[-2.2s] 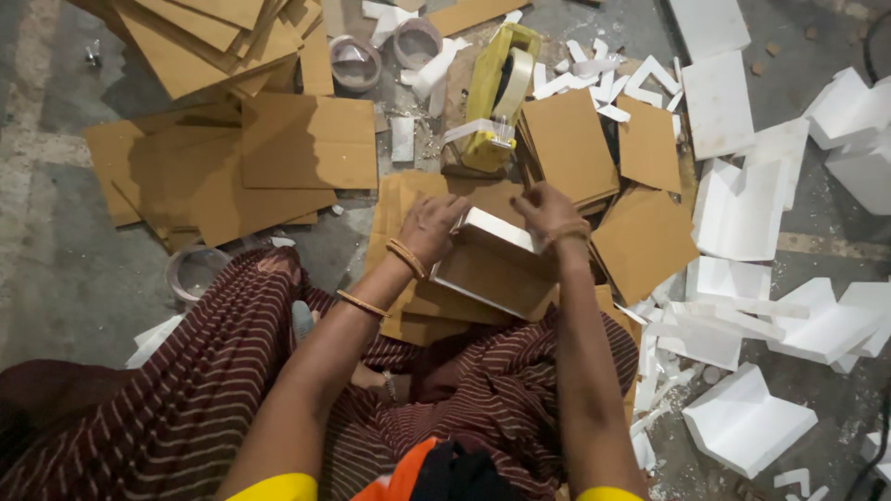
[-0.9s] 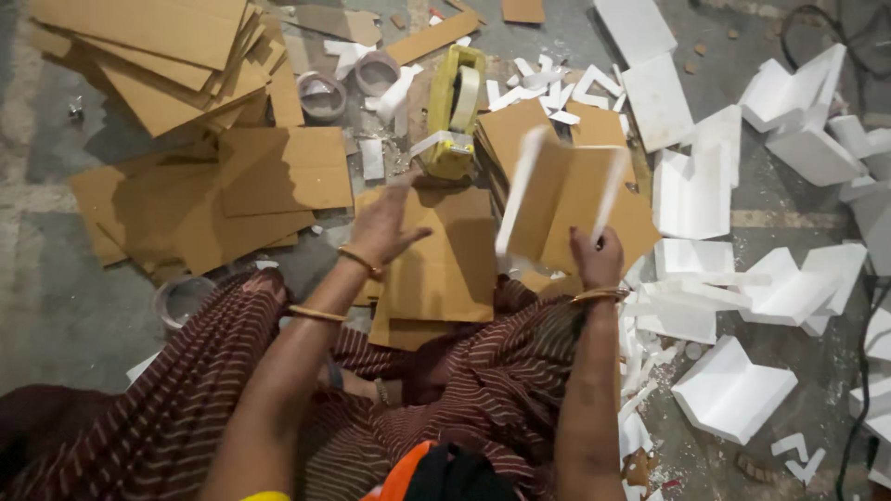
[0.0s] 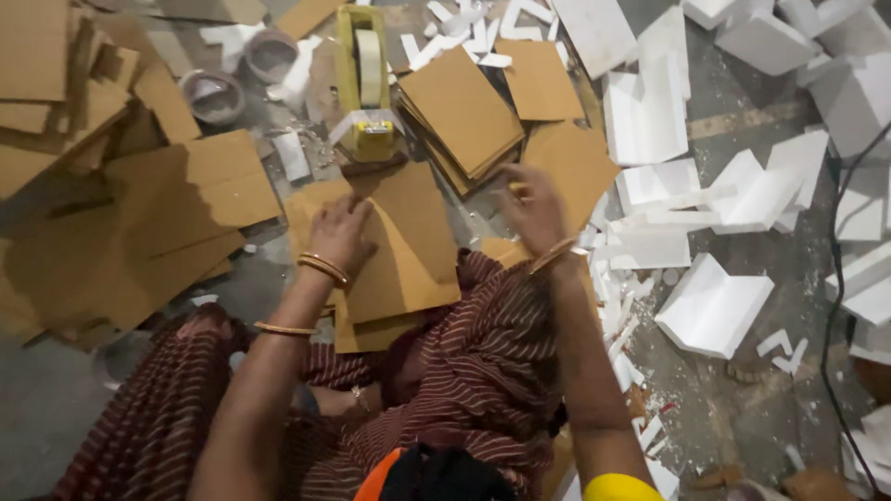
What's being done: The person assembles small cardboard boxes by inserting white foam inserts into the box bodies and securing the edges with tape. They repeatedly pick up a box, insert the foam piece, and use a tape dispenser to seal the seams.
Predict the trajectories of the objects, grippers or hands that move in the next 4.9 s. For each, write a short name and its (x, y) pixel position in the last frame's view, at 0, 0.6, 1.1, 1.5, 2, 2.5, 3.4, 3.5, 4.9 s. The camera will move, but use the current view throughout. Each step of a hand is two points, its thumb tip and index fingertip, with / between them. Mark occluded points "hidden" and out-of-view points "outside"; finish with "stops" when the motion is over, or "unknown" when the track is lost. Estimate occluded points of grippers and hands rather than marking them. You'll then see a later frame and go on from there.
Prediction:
white L-shaped foam insert: (647, 241) (657, 235) (424, 249) (349, 300) (378, 284) (372, 267) (363, 247) (365, 245) (378, 243)
large brown cardboard sheet: (397, 244) (397, 244) (380, 207) (371, 223) (370, 219) (357, 208) (362, 202) (356, 202) hidden
left hand: (373, 246)/(367, 204) (369, 243)/(364, 197) (346, 225)/(335, 190) (339, 229)/(338, 203) (362, 234)/(359, 216) (380, 251)/(380, 233) (347, 230)/(307, 198) (340, 212)/(309, 191) (393, 233)/(369, 205)
right hand: (498, 202)/(509, 175) (680, 231)/(695, 221) (456, 260)/(443, 248) (408, 270)/(384, 242) (444, 265)/(423, 240) (409, 251)/(432, 194) (398, 230)/(407, 194) (392, 232)/(413, 178) (563, 185)/(594, 171)

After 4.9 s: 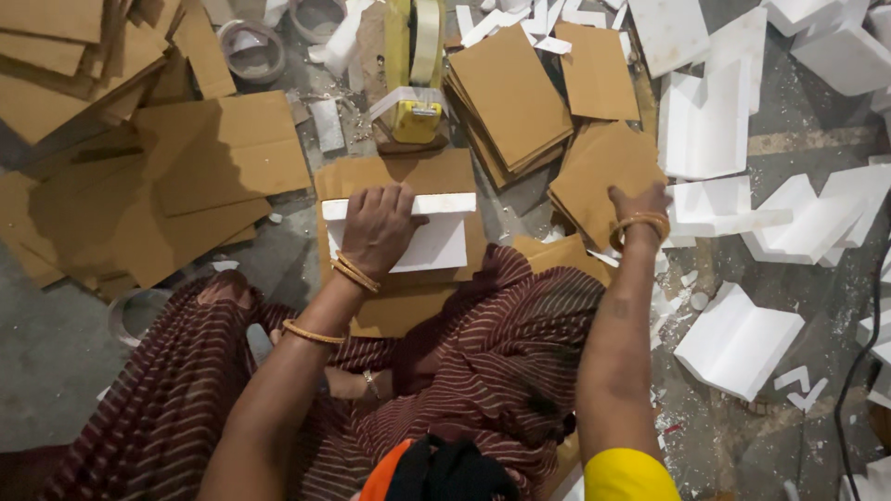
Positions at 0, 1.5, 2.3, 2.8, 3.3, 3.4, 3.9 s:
white L-shaped foam insert: (411, 230) (412, 230) (405, 205) (407, 209) (402, 199) (402, 202) (404, 191)
small brown cardboard sheet: (608, 178) (637, 189) (378, 258) (388, 255) (396, 245) stops
left hand: (426, 221)/(407, 189) (416, 219)/(411, 190) (408, 215)/(401, 188) (392, 211)/(392, 194) (384, 208)/(391, 186) (376, 207)/(386, 189) (371, 222)/(339, 189)
right hand: (606, 192)/(641, 182) (634, 189)/(670, 189) (409, 226)/(415, 218) (433, 215)/(445, 179) (443, 214)/(450, 173) (444, 214)/(450, 176) (446, 213)/(464, 177)

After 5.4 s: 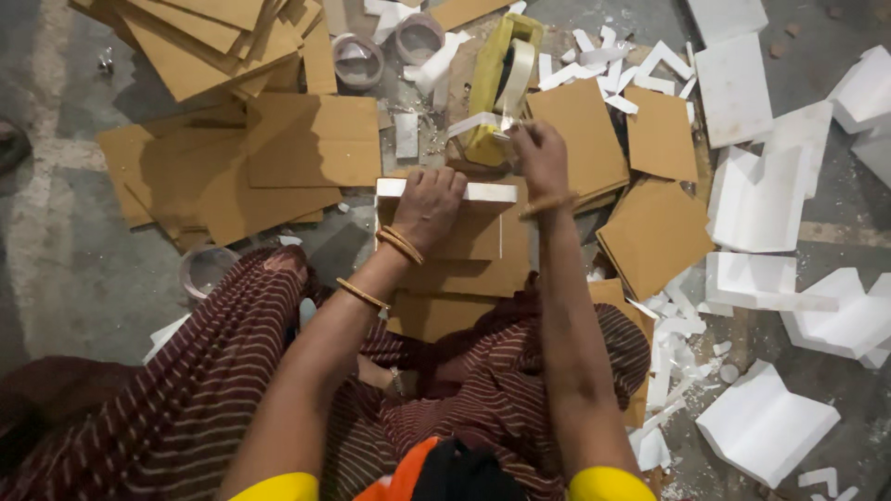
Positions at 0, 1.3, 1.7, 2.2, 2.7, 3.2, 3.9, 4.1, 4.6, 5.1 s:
white L-shaped foam insert: (452, 192) (456, 183) (455, 189) (468, 204) (470, 201) (501, 200) (490, 199) (520, 200) (521, 195) (508, 193)
small brown cardboard sheet: (459, 231) (459, 228) (458, 231) (461, 244) (464, 245) (484, 236) (485, 239) (487, 238) (501, 235) (498, 235)
left hand: (456, 193)/(457, 184) (450, 197)/(456, 179) (455, 200)/(461, 185) (466, 215)/(473, 202) (465, 210)/(474, 196) (428, 188)/(443, 173) (436, 196)/(449, 177) (459, 189)/(464, 172) (484, 196)/(472, 179) (458, 202)/(466, 169)
right hand: (516, 131)/(510, 134) (511, 190)/(514, 164) (499, 171)/(494, 170) (514, 209)/(509, 201) (503, 231)/(511, 207) (551, 229)/(556, 213) (508, 136)/(505, 140) (484, 211)/(479, 207) (473, 218)/(469, 211) (506, 162)/(509, 158)

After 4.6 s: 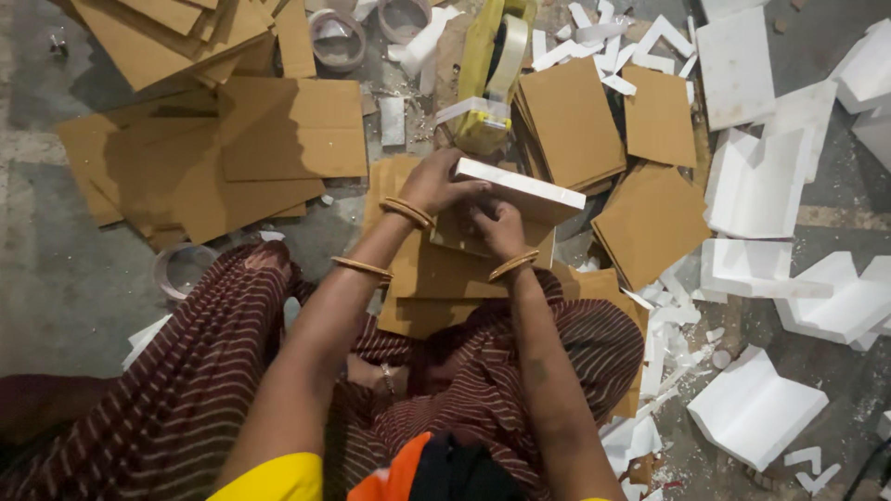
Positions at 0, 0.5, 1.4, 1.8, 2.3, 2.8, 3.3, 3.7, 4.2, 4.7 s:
white L-shaped foam insert: (518, 185) (505, 183) (495, 208) (507, 204) (524, 155) (451, 180) (447, 174) (453, 173) (454, 171) (452, 179)
small brown cardboard sheet: (498, 227) (495, 227) (490, 252) (492, 247) (516, 200) (451, 224) (448, 219) (451, 222) stops
left hand: (480, 187)/(468, 169) (453, 193)/(461, 159) (447, 209)/(451, 189) (463, 218)/(451, 182) (487, 182)/(489, 142) (452, 190)/(461, 165) (449, 185)/(459, 160) (451, 177)/(459, 156) (450, 180)/(463, 155) (450, 187)/(464, 162)
right hand: (469, 209)/(466, 203) (502, 152)/(505, 147) (503, 192)/(519, 177) (527, 230)/(533, 200) (521, 241)/(536, 217) (536, 175)/(537, 162) (511, 155)/(507, 157) (490, 208)/(486, 206) (515, 183)/(519, 164) (497, 167)/(488, 165)

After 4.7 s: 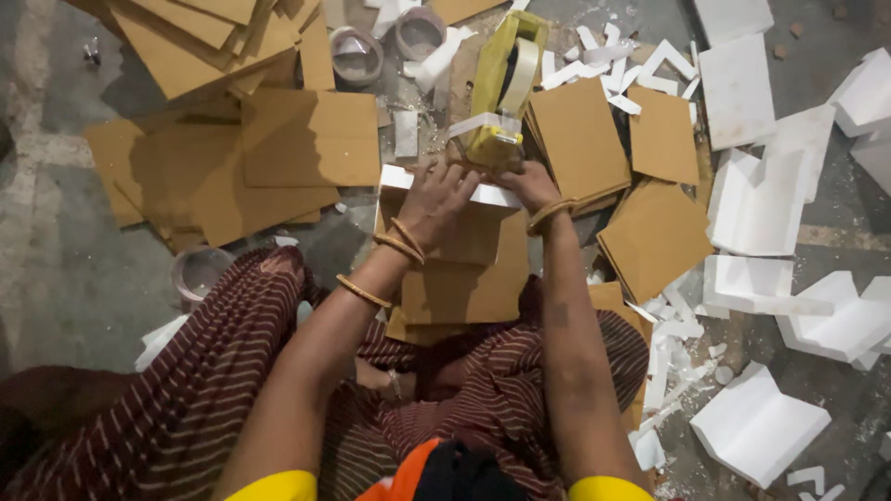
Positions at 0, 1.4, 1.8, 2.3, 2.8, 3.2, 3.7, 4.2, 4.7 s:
white L-shaped foam insert: (459, 188) (508, 193) (512, 192) (522, 195) (529, 191) (524, 186) (511, 194) (507, 221) (506, 226)
small brown cardboard sheet: (461, 232) (486, 229) (495, 230) (489, 232) (511, 230) (501, 226) (500, 232) (497, 261) (493, 266)
left hand: (458, 196)/(472, 172) (437, 179)/(455, 163) (441, 186)/(462, 164) (465, 185)/(473, 165) (490, 192)/(477, 167) (467, 194)/(475, 164) (457, 189)/(472, 170) (456, 219)/(467, 198) (452, 220)/(462, 201)
right hand: (502, 177)/(494, 175) (553, 221)/(556, 199) (563, 136)/(554, 136) (489, 205)/(486, 200) (481, 211)/(478, 205) (519, 190)/(519, 188) (490, 166)/(489, 163) (488, 191)/(489, 193) (497, 211)/(508, 203)

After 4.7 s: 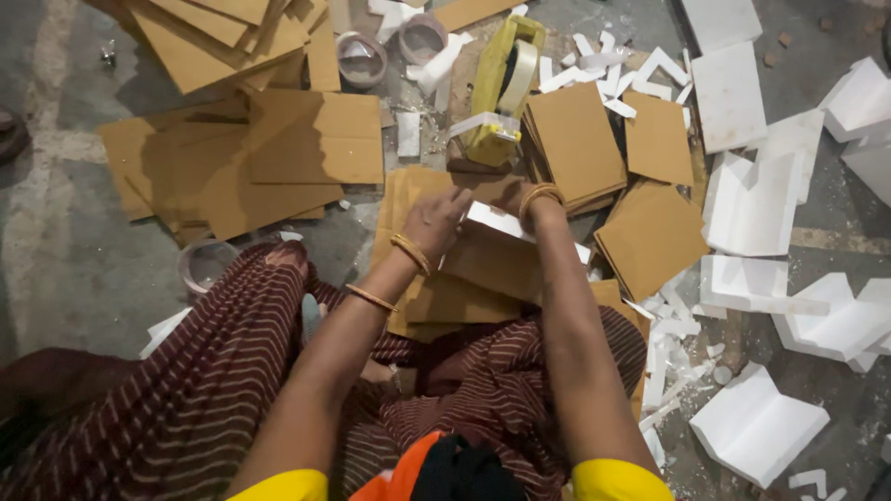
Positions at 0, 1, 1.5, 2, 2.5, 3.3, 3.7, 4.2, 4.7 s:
white L-shaped foam insert: (508, 225) (525, 229) (570, 200) (186, 157) hidden hidden hidden hidden hidden
small brown cardboard sheet: (496, 264) (501, 265) (532, 234) hidden hidden hidden hidden hidden hidden
white L-shaped foam insert: (746, 283) (746, 283) (746, 283) (746, 283) (746, 283) (758, 308) (736, 316) (750, 326) (844, 134)
left hand: (455, 218)/(466, 199) (502, 211)/(507, 203) (489, 236)/(497, 169) (459, 237)/(457, 199) (457, 236)/(465, 193) (448, 240)/(465, 194) (451, 247)/(470, 190) (455, 251)/(472, 194) (447, 270)/(464, 214)
right hand: (500, 212)/(510, 204) (523, 247)/(526, 212) (575, 250)/(594, 241) (450, 213)/(452, 205) (548, 205)/(560, 182) (720, 322)/(722, 340) (724, 343)/(728, 360) (742, 318)/(751, 298) (862, 171)/outside

